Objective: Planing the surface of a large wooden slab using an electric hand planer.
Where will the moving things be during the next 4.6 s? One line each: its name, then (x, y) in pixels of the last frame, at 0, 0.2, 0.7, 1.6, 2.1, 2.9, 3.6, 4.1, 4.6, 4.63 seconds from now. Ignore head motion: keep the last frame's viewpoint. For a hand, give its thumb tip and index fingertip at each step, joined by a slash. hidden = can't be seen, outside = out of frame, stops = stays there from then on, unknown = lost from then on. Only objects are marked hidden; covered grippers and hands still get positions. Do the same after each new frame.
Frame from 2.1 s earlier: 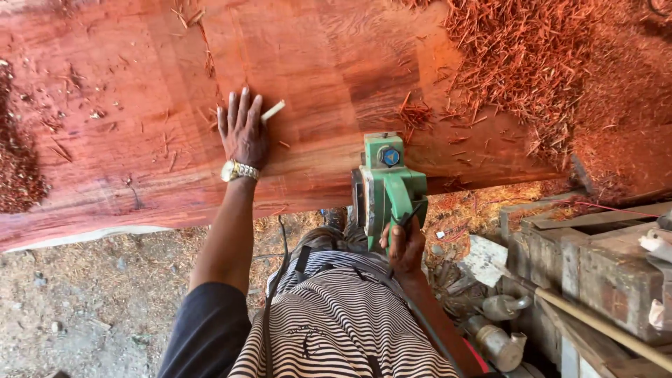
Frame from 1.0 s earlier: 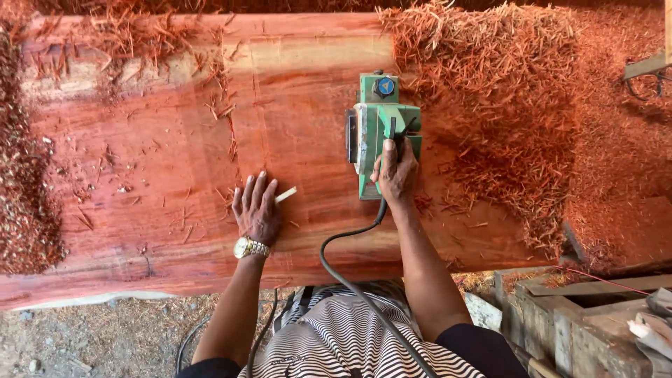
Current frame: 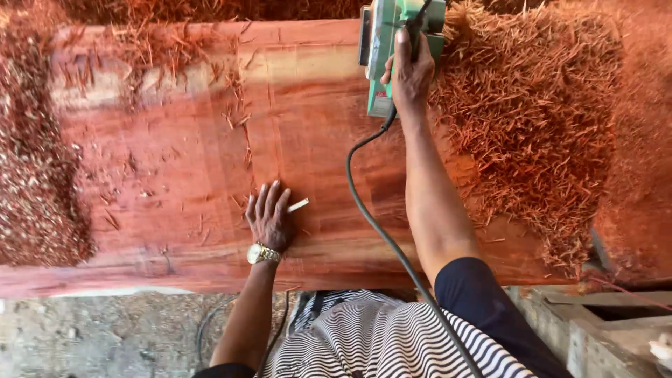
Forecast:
green electric hand planer: (401, 37) (395, 79) (388, 225) (382, 280) (379, 239) (384, 137) (380, 28) (397, 170) (383, 216) (381, 210)
thin pale wooden stick: (295, 207) (295, 203) (304, 201) (300, 187) (302, 193) (302, 189) (305, 181) (278, 139) (268, 128) (268, 128)
left hand: (286, 208)/(287, 186) (284, 204)/(286, 185) (294, 203)/(294, 187) (290, 191)/(288, 176) (293, 194)/(291, 181) (291, 192)/(294, 175) (291, 190)/(293, 167) (264, 146)/(266, 134) (261, 138)/(251, 118) (261, 139)/(251, 118)
right hand: (403, 35)/(394, 30) (404, 80)/(393, 69) (403, 247)/(395, 233) (391, 312)/(385, 291) (390, 262)/(380, 261) (394, 147)/(385, 145) (398, 31)/(387, 34) (415, 186)/(406, 177) (396, 243)/(387, 232) (395, 236)/(385, 227)

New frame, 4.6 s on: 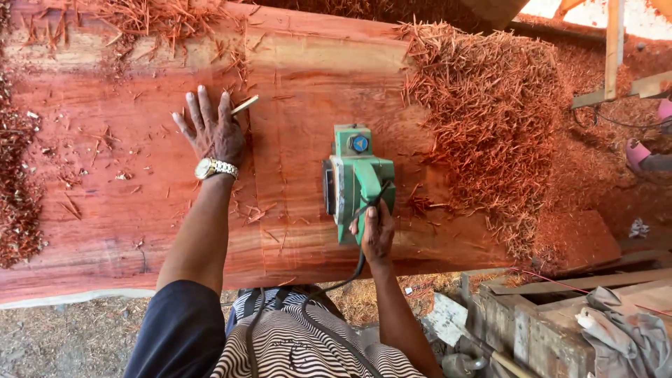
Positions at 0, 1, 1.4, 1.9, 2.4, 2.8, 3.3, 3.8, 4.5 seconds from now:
green electric hand planer: (358, 184) (360, 29) (352, 112) (346, 107) (348, 15) outside (360, 126) (355, 127) (355, 22)
thin pale wooden stick: (243, 106) (249, 101) (241, 87) (241, 78) (241, 73) (242, 75) (240, 75) (237, 81) (240, 86)
left hand: (233, 118)/(226, 93) (239, 112)/(232, 85) (238, 89)/(226, 78) (234, 79)/(227, 67) (236, 73)/(228, 61) (238, 73)/(228, 61) (234, 77)/(226, 65) (232, 82)/(222, 70) (231, 96)/(224, 72)
right hand: (372, 207)/(361, 201) (376, 30)/(361, 43) (355, 131)/(343, 131) (344, 126)/(340, 116) (345, 20)/(340, 15) outside (355, 149)/(357, 132) (358, 147)/(358, 134) (363, 15)/(356, 17)

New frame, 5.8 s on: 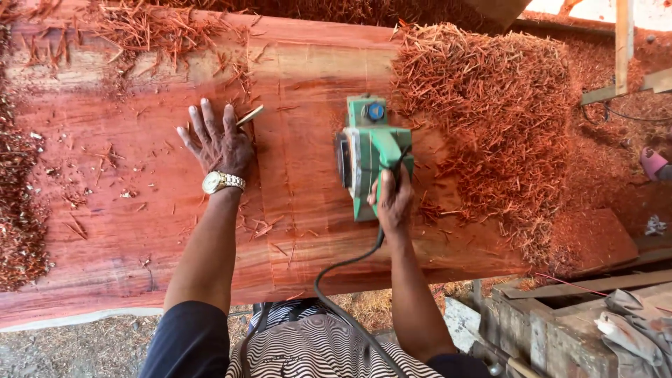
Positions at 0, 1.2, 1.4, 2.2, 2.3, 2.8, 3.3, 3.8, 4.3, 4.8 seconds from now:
green electric hand planer: (375, 156) (362, 124) (352, 182) (334, 50) (332, 40) (331, 152) (329, 134) (315, 52) (325, 114) (337, 187)
thin pale wooden stick: (248, 118) (246, 116) (249, 122) (249, 120) (248, 122) (247, 126) (242, 126) (240, 123) (237, 127) (238, 131)
left hand: (237, 131)/(229, 107) (239, 124)/(229, 105) (237, 130)/(230, 110) (242, 135)/(230, 110) (244, 130)/(228, 109) (239, 138)/(228, 116) (238, 132)/(230, 120) (233, 127)/(227, 117) (230, 134)/(225, 124) (232, 136)/(226, 129)
right hand: (388, 172)/(381, 168) (348, 145)/(372, 124) (343, 212)/(359, 192) (328, 66)/(338, 50) (325, 57)/(335, 32) (325, 182)/(340, 160) (326, 162)/(338, 146) (312, 67)/(322, 50) (327, 130)/(329, 123) (341, 210)/(341, 214)

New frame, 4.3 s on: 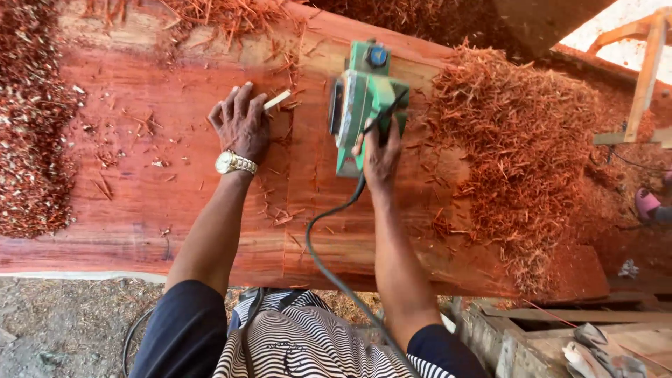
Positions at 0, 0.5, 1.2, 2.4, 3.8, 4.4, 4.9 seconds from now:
green electric hand planer: (369, 107) (365, 181) (383, 59) (383, 289) (411, 72) (411, 49) (414, 103)
thin pale wooden stick: (274, 102) (275, 106) (277, 114) (272, 153) (265, 170) (262, 164) (260, 145)
left hand: (266, 107)/(264, 96) (268, 109)/(264, 101) (266, 116)/(266, 102) (260, 153)/(266, 136) (247, 175)/(257, 146) (244, 172)/(257, 143) (262, 159)/(262, 158)
right hand: (368, 123)/(370, 117) (365, 204)/(363, 208) (392, 56)/(385, 62) (382, 323)/(382, 312) (418, 82)/(414, 73) (415, 55)/(414, 50) (400, 115)/(411, 106)

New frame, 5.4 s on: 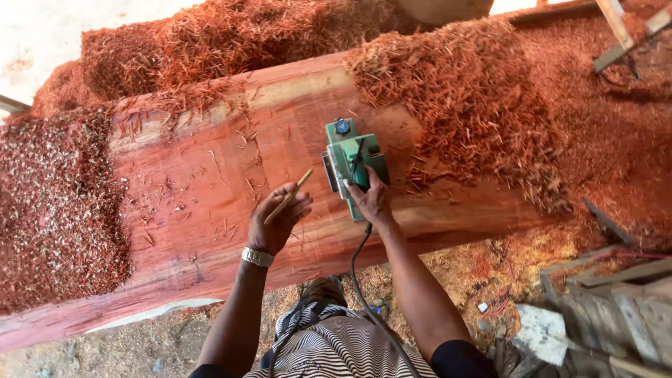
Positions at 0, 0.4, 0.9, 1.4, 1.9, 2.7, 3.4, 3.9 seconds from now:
green electric hand planer: (354, 166) (353, 172) (360, 179) (361, 179) (361, 176) (354, 199) (352, 197) (366, 198)
thin pale wooden stick: (288, 197) (296, 157) (308, 166) (313, 148) (317, 134) (385, 153) (381, 134) (373, 116)
left hand: (282, 199)/(291, 186) (295, 169)/(303, 147) (306, 157)/(305, 139) (306, 142)/(300, 137) (321, 135)/(327, 141) (378, 160)/(378, 164) (393, 140)/(391, 134) (381, 108)/(389, 99)
right hand: (347, 182)/(359, 168) (345, 189)/(353, 169) (352, 198)/(353, 183) (352, 199)/(356, 183) (350, 197)/(351, 180) (320, 217)/(334, 194) (322, 219)/(339, 198) (351, 222)/(364, 198)

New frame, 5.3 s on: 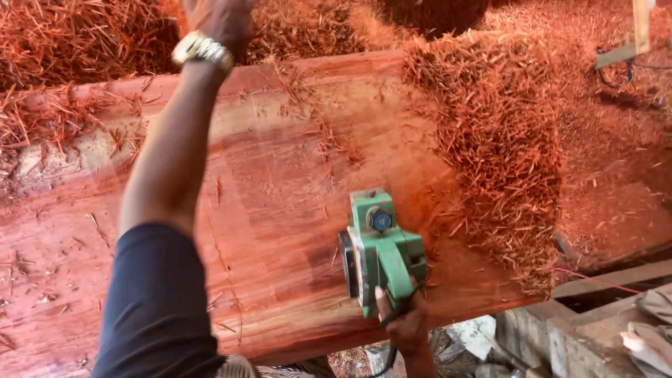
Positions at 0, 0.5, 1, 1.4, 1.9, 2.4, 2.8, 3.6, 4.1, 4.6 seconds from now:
green electric hand planer: (382, 253) (360, 158) (343, 84) (342, 135) (375, 275) (406, 338) (389, 286) (363, 184) (345, 113) (338, 156)
thin pale wooden stick: hidden (220, 159) (217, 159) (252, 208) (257, 228) (258, 221) (257, 221) (265, 227) (268, 225) (272, 228)
left hand: outside (214, 161)/(212, 155) (212, 163)/(209, 160) (245, 212)/(242, 208) (252, 230)/(250, 229) (254, 223)/(251, 224) (253, 225)/(250, 224) (256, 233)/(257, 226) (260, 233)/(259, 223) (266, 235)/(262, 227)
right hand: (379, 297)/(391, 278) (357, 178)/(366, 163) (348, 89)/(360, 93) (358, 143)/(354, 135) (393, 305)/(386, 293) outside/(417, 374) (400, 322)/(397, 308) (376, 195)/(373, 200) (355, 115)/(356, 123) (358, 142)/(342, 143)

